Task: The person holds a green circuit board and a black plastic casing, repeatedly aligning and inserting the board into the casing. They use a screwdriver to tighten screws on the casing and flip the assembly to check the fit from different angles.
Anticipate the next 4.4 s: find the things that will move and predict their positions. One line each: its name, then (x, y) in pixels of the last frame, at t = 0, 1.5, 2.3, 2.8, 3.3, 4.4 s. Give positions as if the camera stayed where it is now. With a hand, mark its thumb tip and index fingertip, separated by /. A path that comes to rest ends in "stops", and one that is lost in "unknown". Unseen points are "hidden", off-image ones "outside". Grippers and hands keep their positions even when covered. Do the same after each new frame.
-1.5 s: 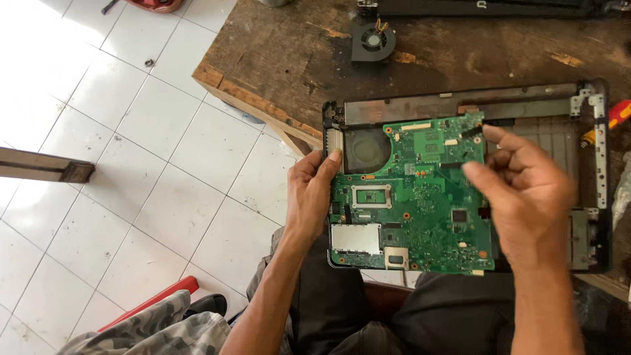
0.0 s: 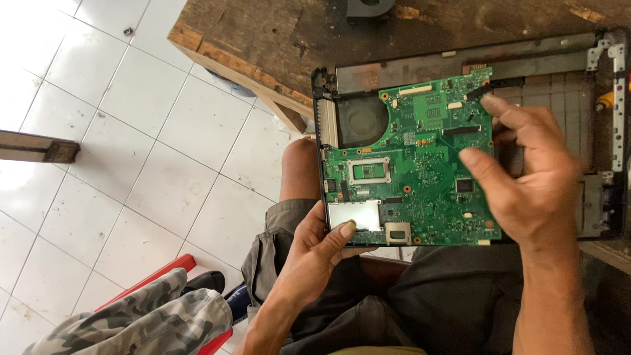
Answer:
green circuit board: (419, 170) (411, 164) (412, 163) (425, 168) (426, 169) (487, 167)
black plastic laptop casing: (478, 143) (470, 149) (466, 150) (473, 152) (478, 156) (489, 150)
left hand: (352, 231)/(354, 204) (332, 208)/(345, 201) (334, 197)/(341, 205) (336, 198)/(348, 195) (341, 197)/(342, 194) (332, 167)/(337, 159)
right hand: (468, 157)/(487, 112) (356, 244)/(354, 208) (466, 173)/(495, 172) (491, 174)/(516, 178) (489, 175)/(509, 190) (557, 139)/(544, 115)

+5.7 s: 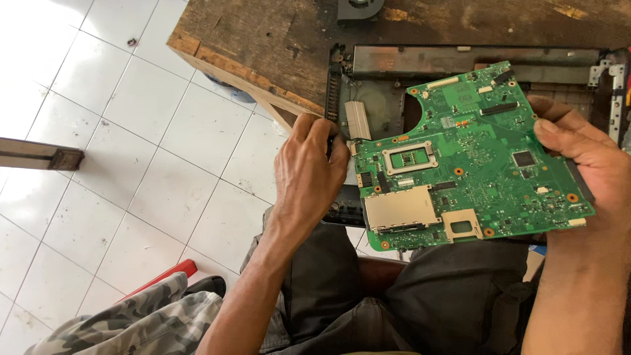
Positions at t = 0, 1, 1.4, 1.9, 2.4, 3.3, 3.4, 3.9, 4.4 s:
green circuit board: (471, 160) (468, 163) (468, 160) (465, 159) (466, 158) (457, 149) stops
black plastic laptop casing: (478, 140) (474, 142) (474, 140) (466, 138) (472, 140) (448, 146) (453, 142) (465, 141) (465, 142)
left hand: (339, 142)/(335, 140) (320, 161)/(328, 158) (328, 162)/(324, 157) (345, 195)/(331, 164) (349, 195)/(334, 158) (320, 175)/(307, 151) (322, 173)/(307, 150) (325, 176)/(311, 150) (332, 179)/(320, 146)
right hand: (539, 130)/(528, 108) (540, 131)/(531, 109) (537, 129)/(524, 104) (533, 130)/(522, 106) (535, 127)/(526, 105) outside outside outside unknown

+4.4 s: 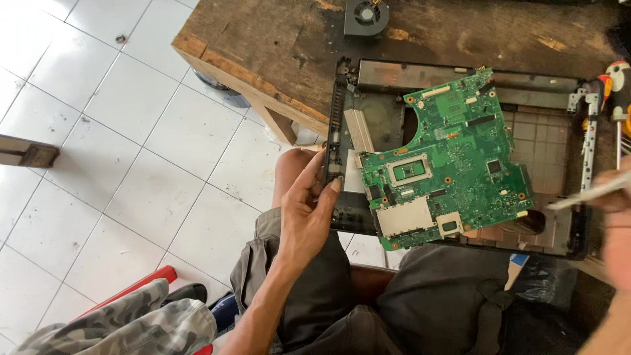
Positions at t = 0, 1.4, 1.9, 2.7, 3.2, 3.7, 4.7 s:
black plastic laptop casing: (463, 158) (456, 155) (465, 156) (466, 158) (475, 160) (473, 166) (477, 154)
clear-handled screwdriver: hidden (373, 160) (380, 152) (351, 208) (337, 191) (426, 153) (370, 112)
left hand: (336, 188)/(324, 156) (336, 187)/(329, 153) (341, 190)/(336, 155) (337, 189)/(330, 155) (341, 197)/(348, 199) (339, 189)/(319, 154) (330, 167)/(325, 143)

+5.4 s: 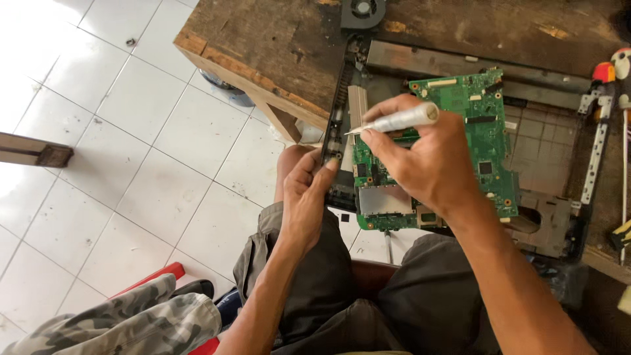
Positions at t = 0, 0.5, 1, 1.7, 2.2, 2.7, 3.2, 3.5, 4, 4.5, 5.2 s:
green circuit board: (465, 153) (465, 153) (465, 153) (465, 153) (465, 153) (465, 153) (440, 148) (447, 152) (429, 166) (432, 169) (430, 160)
black plastic laptop casing: (468, 143) (466, 138) (461, 138) (458, 144) (458, 143) (452, 144) (459, 140) (468, 151) stops
clear-handled screwdriver: (394, 121) (369, 114) (433, 136) outside (628, 170) (627, 169) outside stops
left hand: (334, 164)/(340, 151) (335, 170)/(344, 157) (324, 204)/(320, 166) (318, 205)/(318, 176) (318, 207)/(317, 182) (363, 236)/(338, 186) (369, 230)/(356, 179) (383, 232)/(365, 176) (364, 184)/(372, 173) (350, 176)/(358, 175) (330, 184)/(322, 144)
right hand: (363, 135)/(364, 131) (339, 131)/(342, 129) (394, 147)/(393, 139) (622, 212)/(630, 198) (624, 196)/outside (614, 195)/outside (400, 230)/(405, 181) (427, 242)/(434, 194) (386, 258)/(409, 196) (494, 180)/(512, 161) (500, 169)/(520, 143)

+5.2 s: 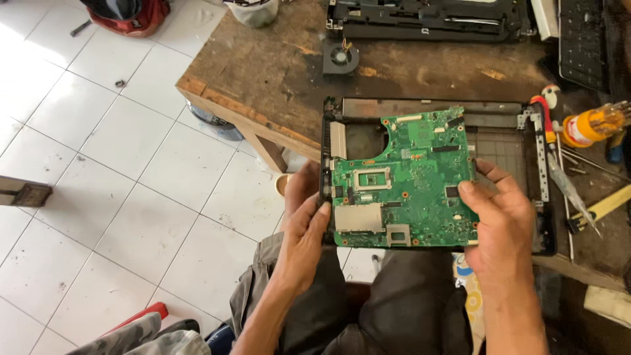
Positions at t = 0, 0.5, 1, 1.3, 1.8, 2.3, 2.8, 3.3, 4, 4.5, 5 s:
green circuit board: (406, 183) (403, 159) (396, 160) (399, 161) (392, 158) (387, 153) (389, 159) (394, 161) (396, 159) (399, 161) (404, 164)
black plastic laptop casing: (436, 175) (431, 143) (429, 139) (433, 142) (434, 142) (432, 146) (434, 135) (433, 124) (438, 131) (440, 140) (445, 141)
left hand: (322, 207)/(313, 172) (329, 195)/(320, 167) (327, 186)/(325, 161) (327, 167)/(332, 165) (323, 166)/(330, 176) (322, 164)/(313, 164) (330, 150)/(318, 171) (334, 150)/(322, 170) (337, 180)/(338, 188) (334, 182)/(342, 187) (329, 178)/(345, 186)
right hand: (464, 188)/(477, 167) (446, 165)/(463, 135) (437, 171)/(450, 146) (434, 170)/(450, 145) (429, 171)/(459, 143) (425, 168)/(451, 141) (438, 164)/(458, 136) (448, 169)/(460, 153) (447, 163)/(461, 143) (449, 160)/(464, 145) (457, 156)/(469, 143)

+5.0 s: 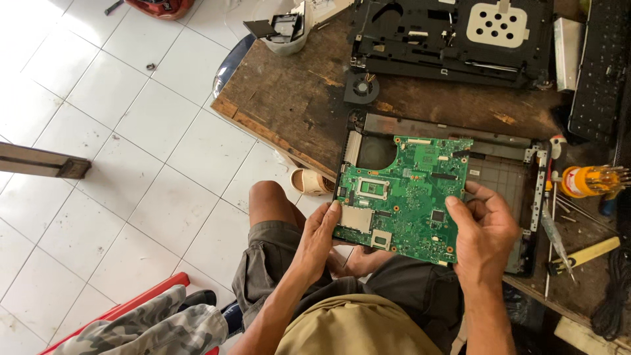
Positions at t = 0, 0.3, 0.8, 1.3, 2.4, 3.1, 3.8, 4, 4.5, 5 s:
green circuit board: (405, 199) (402, 195) (396, 192) (396, 193) (396, 192) (399, 197) (396, 199) (395, 201) (396, 202) (392, 206)
left hand: (337, 209)/(350, 215) (335, 205)/(349, 211) (326, 208)/(338, 206) (334, 210)/(345, 208) (346, 213)/(349, 208) (338, 208)/(340, 213) (326, 207)/(338, 206) (327, 207)/(343, 206) (331, 204)/(350, 203) (347, 217)/(354, 210)
right hand: (452, 203)/(465, 191) (447, 199)/(461, 188) (440, 194)/(455, 183) (435, 197)/(451, 187) (428, 211)/(450, 190) (445, 191)/(456, 198) (447, 197)/(458, 197) (445, 197)/(458, 197) (439, 196)/(453, 204) (436, 199)/(451, 199)

